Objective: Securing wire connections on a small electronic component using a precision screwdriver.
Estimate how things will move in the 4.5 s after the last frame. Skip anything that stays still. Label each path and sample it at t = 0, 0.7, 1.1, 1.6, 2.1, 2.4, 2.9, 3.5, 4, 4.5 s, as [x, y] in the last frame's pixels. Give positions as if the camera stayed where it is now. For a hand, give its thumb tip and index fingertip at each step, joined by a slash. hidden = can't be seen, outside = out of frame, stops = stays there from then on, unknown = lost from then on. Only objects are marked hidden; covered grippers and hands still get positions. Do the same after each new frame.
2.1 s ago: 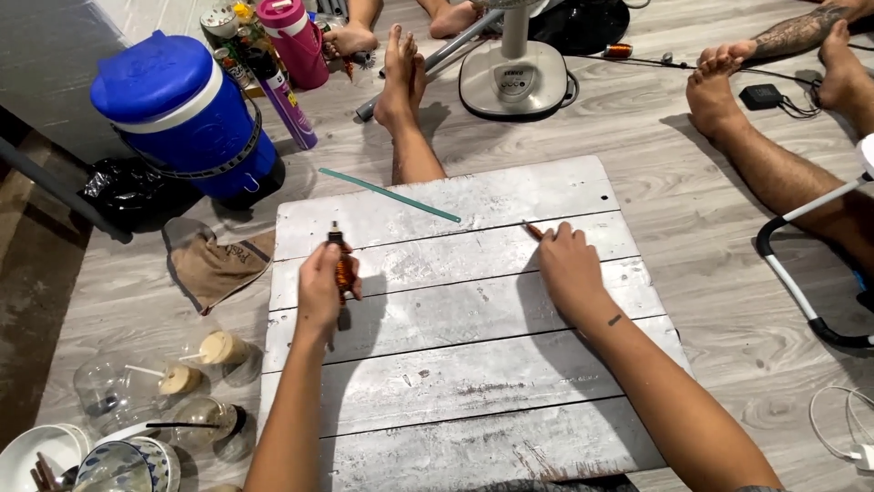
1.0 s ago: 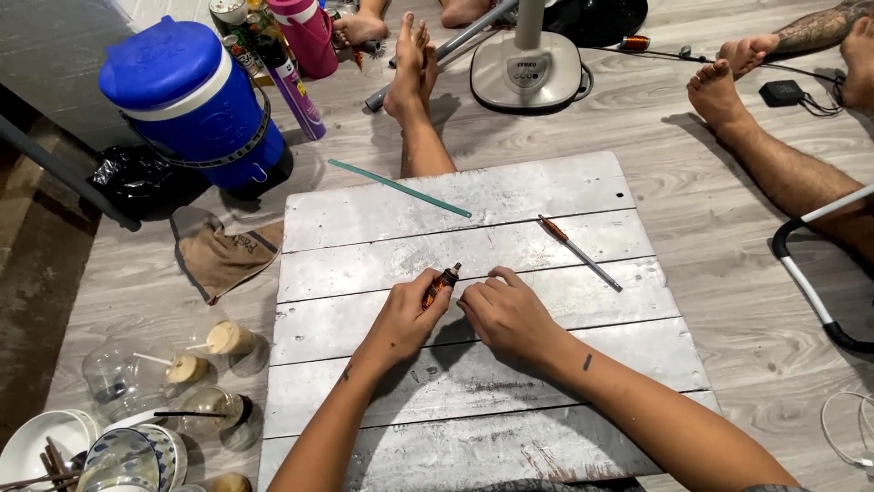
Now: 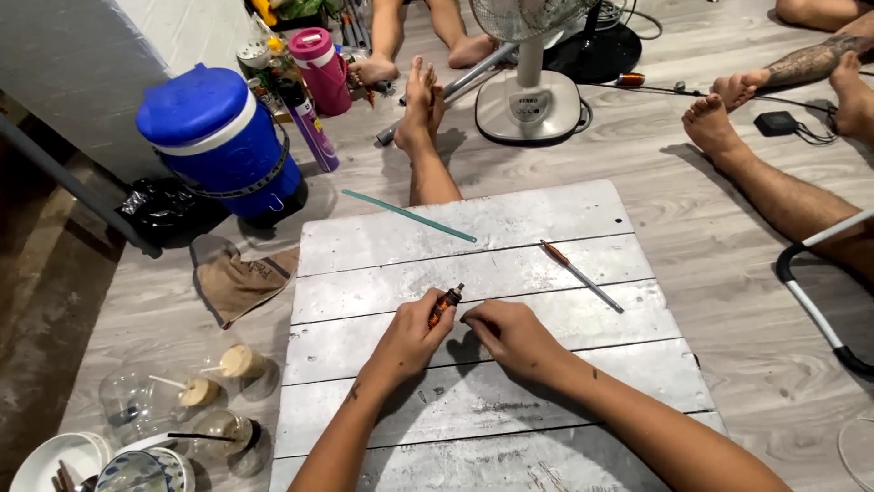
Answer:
small copper-wound motor armature: [442, 307] [465, 339] [452, 321] [455, 315] [477, 358] [473, 346] [441, 327] [459, 358] [450, 345] [443, 331]
left hand: [456, 306]/[450, 311] [485, 340]/[462, 325] [465, 331]/[448, 303] [459, 328]/[440, 300] [471, 367]/[469, 334] [472, 351]/[466, 330] [438, 319]/[434, 295] [464, 355]/[473, 333] [457, 326]/[467, 332] [449, 311]/[461, 326]
right hand: [473, 327]/[466, 321] [474, 326]/[473, 325] [471, 327]/[468, 326] [485, 320]/[482, 322] [488, 319]/[485, 323] [483, 322]/[481, 322] [481, 326]/[473, 323] [482, 319]/[483, 318] [468, 325]/[469, 325] [472, 329]/[474, 327]

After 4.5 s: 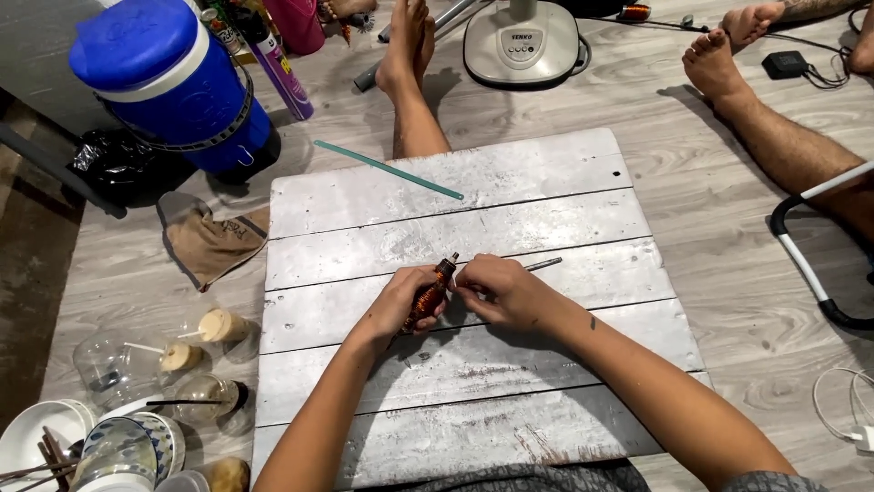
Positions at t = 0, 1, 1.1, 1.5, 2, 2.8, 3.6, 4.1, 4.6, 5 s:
small copper-wound motor armature: [430, 294] [362, 264] [347, 259] [298, 253] [375, 265] [431, 282] [437, 294] [438, 300] [459, 327] [427, 287]
pen-like tool with orange cap: [535, 265] [471, 251] [475, 248] [499, 221] [539, 217] [552, 228] stops
left hand: [436, 273]/[449, 288] [353, 237]/[376, 243] [334, 232]/[358, 235] [280, 227]/[302, 226] [374, 242]/[388, 249] [431, 276]/[447, 266] [446, 303]/[432, 280] [441, 316]/[432, 280] [457, 349]/[454, 307] [439, 304]/[421, 271]
right hand: [460, 292]/[463, 290] [482, 261]/[468, 244] [485, 259]/[470, 238] [508, 235]/[499, 206] [558, 234]/[562, 206] [459, 291]/[458, 289] [455, 298]/[453, 294] [465, 306]/[466, 306] [466, 281]/[463, 279] [462, 306]/[465, 306]

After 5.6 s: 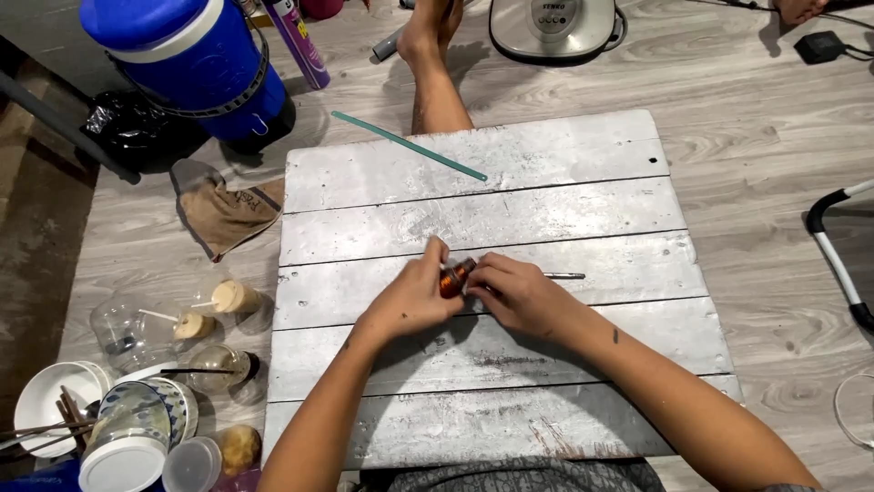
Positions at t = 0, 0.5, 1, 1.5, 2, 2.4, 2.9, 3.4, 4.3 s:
small copper-wound motor armature: [453, 279] [461, 320] [433, 274] [462, 313] [446, 290] [462, 310] [457, 307] [455, 289] [467, 321]
left hand: [465, 300]/[447, 264] [464, 342]/[464, 299] [441, 296]/[429, 257] [462, 335]/[460, 292] [461, 316]/[448, 267] [468, 333]/[459, 292] [459, 331]/[459, 281] [466, 313]/[448, 271] [468, 351]/[465, 308]
right hand: [473, 289]/[469, 286] [483, 274]/[483, 271] [472, 298]/[472, 296] [476, 289]/[477, 286] [471, 292]/[477, 296] [475, 286]/[473, 282] [476, 284]/[476, 288] [471, 298]/[467, 294] [483, 276]/[482, 275]

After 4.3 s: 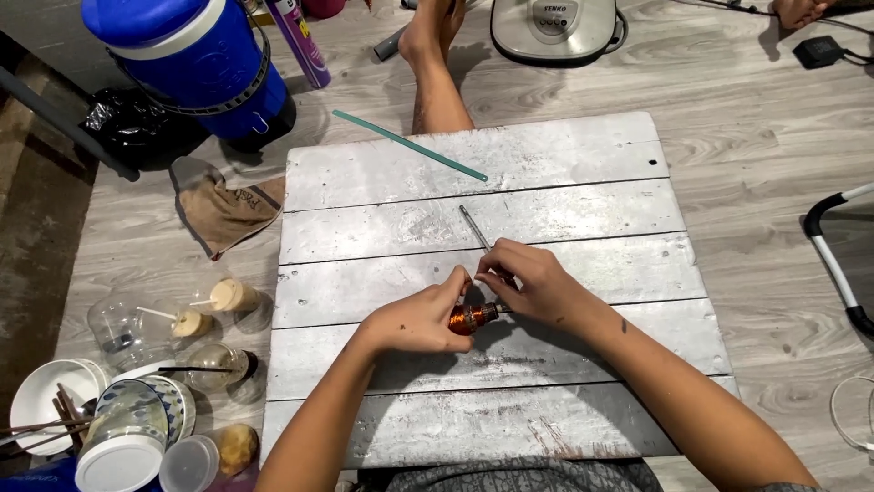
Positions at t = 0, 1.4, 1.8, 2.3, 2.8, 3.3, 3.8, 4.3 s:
small copper-wound motor armature: [467, 318] [461, 283] [456, 297] [470, 306] [451, 278] [450, 275] [382, 281] [259, 237]
pen-like tool with orange cap: [485, 243] [485, 243] [485, 243] [485, 243] [485, 243] [485, 243] [501, 275] [589, 246]
left hand: [469, 349]/[465, 305] [475, 308]/[462, 266] [467, 323]/[455, 277] [484, 334]/[468, 296] [474, 291]/[470, 292] [475, 281]/[460, 290] [405, 285]/[404, 298] [238, 204]/[258, 209]
right hand: [484, 274]/[483, 272] [477, 298]/[476, 293] [483, 288]/[485, 288] [478, 285]/[482, 283] [482, 283]/[486, 284] [525, 216]/[486, 199] [502, 253]/[497, 241] [580, 233]/[576, 207]

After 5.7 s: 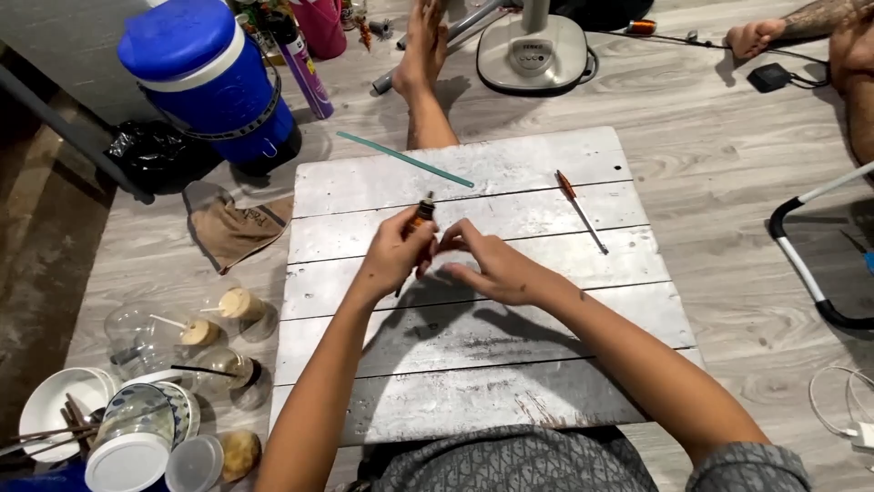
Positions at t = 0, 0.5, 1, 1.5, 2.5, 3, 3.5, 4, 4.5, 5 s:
small copper-wound motor armature: [417, 225] [456, 284] [435, 259] [456, 291] [429, 252] [429, 250] [450, 278] [447, 274] [423, 243] [417, 237]
left hand: [433, 223]/[437, 231] [453, 302]/[453, 257] [441, 277]/[427, 235] [449, 314]/[446, 278] [437, 268]/[419, 238] [438, 268]/[420, 236] [454, 299]/[444, 258] [453, 294]/[441, 257] [435, 258]/[411, 229] [429, 252]/[405, 224]
right hand: [449, 264]/[447, 242] [474, 268]/[478, 263] [462, 285]/[464, 283] [466, 259]/[467, 255] [455, 272]/[452, 271] [459, 270]/[456, 265] [472, 255]/[470, 247] [462, 261]/[456, 260] stops

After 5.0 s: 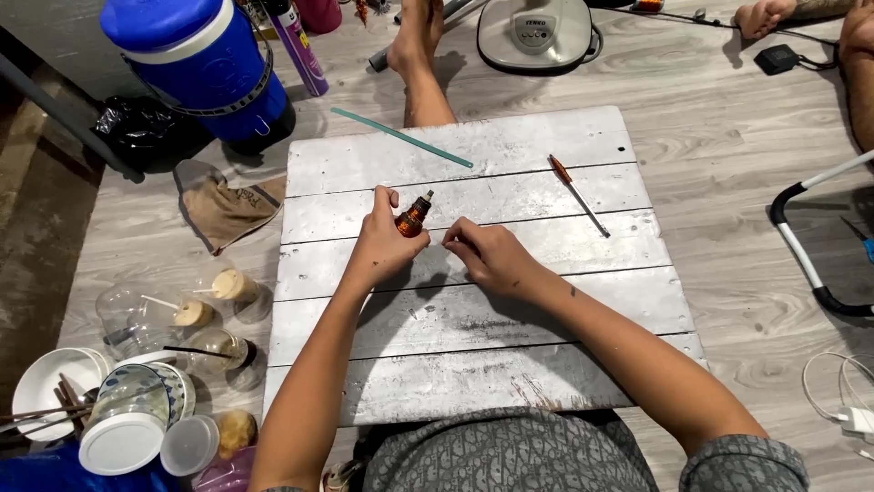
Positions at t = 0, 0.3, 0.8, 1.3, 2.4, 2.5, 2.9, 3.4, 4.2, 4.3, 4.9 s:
small copper-wound motor armature: [411, 220] [413, 224] [443, 260] [450, 271] [430, 239] [433, 244] [449, 277] [440, 260] [443, 266] [450, 276] [433, 244]
left hand: [423, 235]/[398, 206] [427, 241]/[401, 207] [445, 280]/[437, 235] [449, 290]/[442, 251] [441, 258]/[423, 220] [444, 264]/[426, 225] [450, 298]/[445, 256] [455, 280]/[434, 240] [442, 288]/[440, 243] [448, 301]/[444, 260] [450, 265]/[425, 233]
right hand: [452, 247]/[448, 244] [455, 243]/[453, 246] [465, 249]/[457, 248] [458, 242]/[461, 243] [462, 250]/[462, 247] [463, 252]/[462, 249] [467, 246]/[467, 244] [454, 260]/[452, 257] [464, 253]/[459, 249] [467, 243]/[463, 241] [455, 262]/[455, 257]

